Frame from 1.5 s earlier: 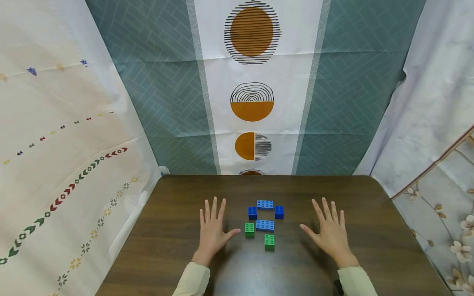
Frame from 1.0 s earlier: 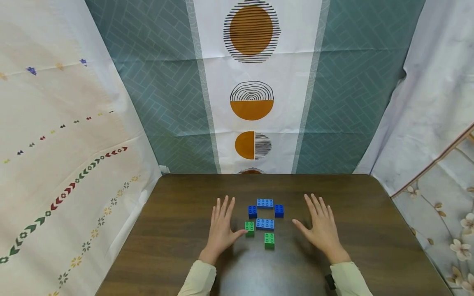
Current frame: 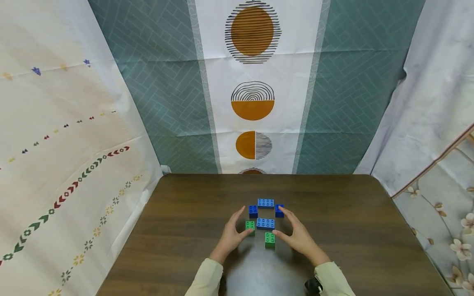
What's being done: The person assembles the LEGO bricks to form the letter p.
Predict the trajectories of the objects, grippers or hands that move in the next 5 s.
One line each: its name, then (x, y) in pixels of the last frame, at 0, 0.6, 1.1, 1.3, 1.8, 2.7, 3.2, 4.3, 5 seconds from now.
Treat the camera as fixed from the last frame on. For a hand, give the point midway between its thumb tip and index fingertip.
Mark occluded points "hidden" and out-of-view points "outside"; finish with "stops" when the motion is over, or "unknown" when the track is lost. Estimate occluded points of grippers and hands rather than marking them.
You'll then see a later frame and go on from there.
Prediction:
green square brick: (250, 227) (250, 227) (250, 227) (250, 227) (250, 227) (250, 227) (250, 227) (260, 228) (263, 230)
left hand: (247, 218) (247, 223) (246, 227) (246, 227) (246, 227) (246, 227) (246, 227) (256, 228) (260, 230)
right hand: (274, 220) (270, 232) (269, 237) (269, 239) (270, 239) (266, 236) stops

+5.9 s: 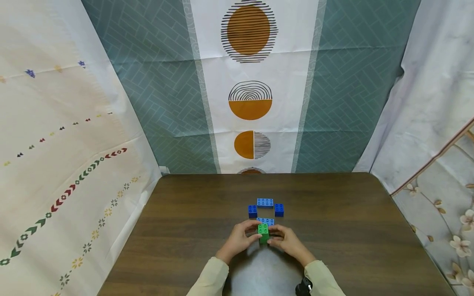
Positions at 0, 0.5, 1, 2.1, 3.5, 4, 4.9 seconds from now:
right hand: (265, 235) (265, 235) (265, 236) (265, 236) (272, 223) (268, 224) (267, 225)

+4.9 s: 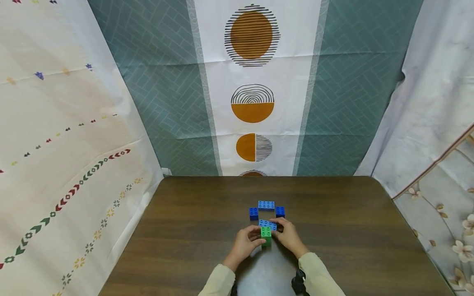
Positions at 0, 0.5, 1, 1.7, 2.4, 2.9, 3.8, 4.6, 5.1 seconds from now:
right hand: (268, 227) (273, 224) (276, 220) (273, 228) (270, 229) (270, 229) (268, 228) (264, 229) (263, 229)

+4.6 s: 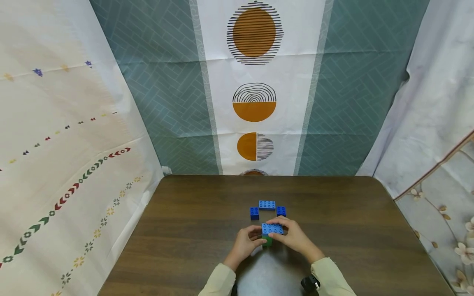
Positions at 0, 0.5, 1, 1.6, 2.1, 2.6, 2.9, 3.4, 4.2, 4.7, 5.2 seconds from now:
right hand: (265, 230) (264, 230) (264, 230) (264, 230) (264, 230) (263, 230) (264, 230) (268, 214) (258, 208) (256, 209) (254, 213)

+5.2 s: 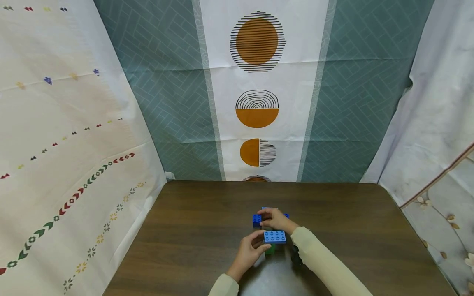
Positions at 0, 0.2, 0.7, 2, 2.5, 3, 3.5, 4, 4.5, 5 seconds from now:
dark blue square brick: (257, 220) (257, 221) (258, 220) (268, 215) (270, 221) (272, 229) (270, 232) stops
right hand: (257, 220) (257, 220) (257, 219) (269, 212) (271, 218) (273, 226) (271, 230) stops

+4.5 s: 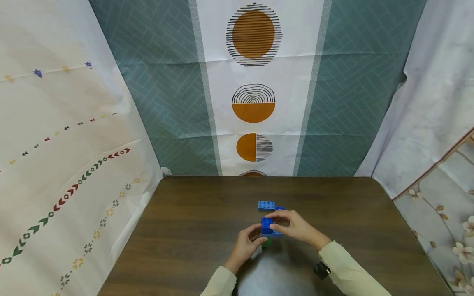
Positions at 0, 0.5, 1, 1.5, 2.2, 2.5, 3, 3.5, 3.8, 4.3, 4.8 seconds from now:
right hand: (267, 223) (265, 223) (265, 224) (265, 224) (266, 224) (272, 215) (280, 204) (278, 210) stops

